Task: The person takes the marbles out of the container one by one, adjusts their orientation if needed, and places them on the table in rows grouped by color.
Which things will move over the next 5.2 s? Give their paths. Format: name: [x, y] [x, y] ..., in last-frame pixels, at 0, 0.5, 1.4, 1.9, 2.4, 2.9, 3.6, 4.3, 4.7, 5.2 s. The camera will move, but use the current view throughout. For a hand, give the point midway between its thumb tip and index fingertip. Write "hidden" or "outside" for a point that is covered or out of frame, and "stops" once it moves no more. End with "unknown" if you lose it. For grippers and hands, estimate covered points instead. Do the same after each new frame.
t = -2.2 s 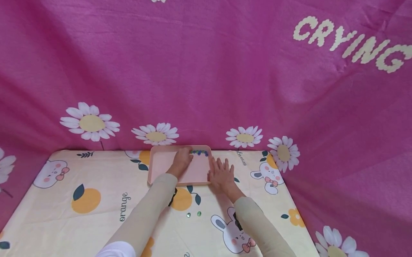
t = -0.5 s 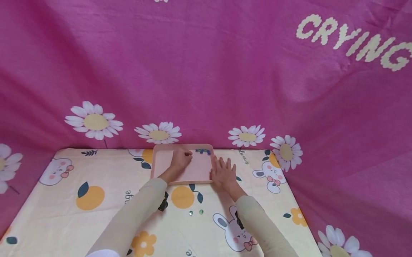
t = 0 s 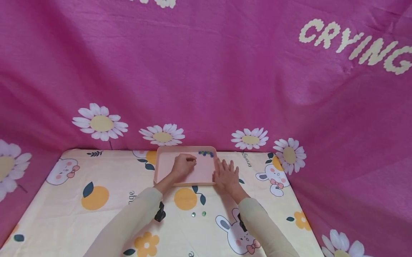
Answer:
green glass marble: [195, 161] [198, 166] [189, 198] [184, 211] [185, 215] stops
left hand: [199, 159] [202, 165] [194, 193] [190, 208] [190, 212] [190, 213] [190, 213] [195, 183] [200, 165] [206, 159]

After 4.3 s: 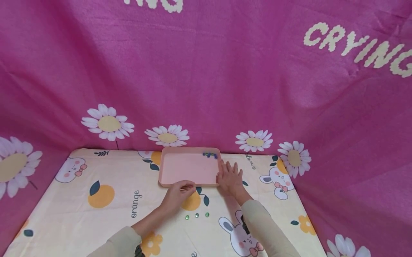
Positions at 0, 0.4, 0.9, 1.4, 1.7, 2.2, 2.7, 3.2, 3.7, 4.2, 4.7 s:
left hand: [198, 184] [203, 166] [209, 160] [209, 157] [210, 156] [210, 156] [210, 155] [211, 154] [211, 154] [211, 152] [210, 156]

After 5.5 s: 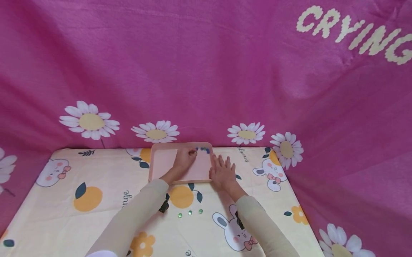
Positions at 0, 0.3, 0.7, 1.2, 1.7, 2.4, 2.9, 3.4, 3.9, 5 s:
green glass marble: hidden [189, 158] [182, 168] [175, 181] [171, 196] [169, 210] [170, 212] stops
left hand: [199, 152] [194, 155] [187, 164] [180, 178] [175, 193] [176, 207] [176, 209] [176, 209] [177, 209] [189, 180]

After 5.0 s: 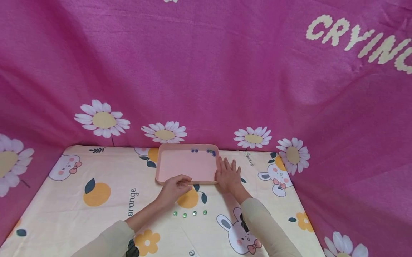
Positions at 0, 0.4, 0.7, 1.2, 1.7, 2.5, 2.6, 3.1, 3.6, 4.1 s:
left hand: [195, 181] [207, 165] [211, 159] [213, 156] [214, 154] [215, 152] stops

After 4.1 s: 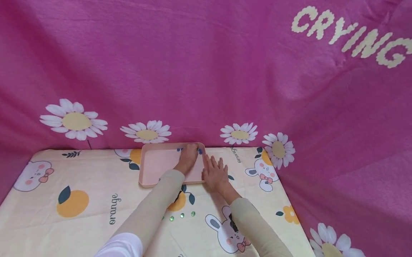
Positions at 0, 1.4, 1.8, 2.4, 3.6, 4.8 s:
green glass marble: hidden [198, 153] [190, 160] [166, 188] [154, 212] [154, 212]
left hand: [203, 149] [202, 153] [195, 160] [171, 185] [160, 209] [160, 203]

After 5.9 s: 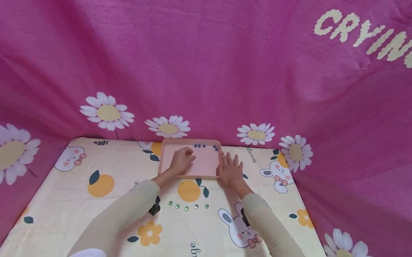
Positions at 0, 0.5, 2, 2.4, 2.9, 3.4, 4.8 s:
blue glass marble: [195, 146] [195, 146] [196, 145] [196, 145] [197, 147] [199, 149] [208, 209]
left hand: [197, 153] [198, 149] [199, 145] [200, 145] [198, 146] [202, 149] [211, 206]

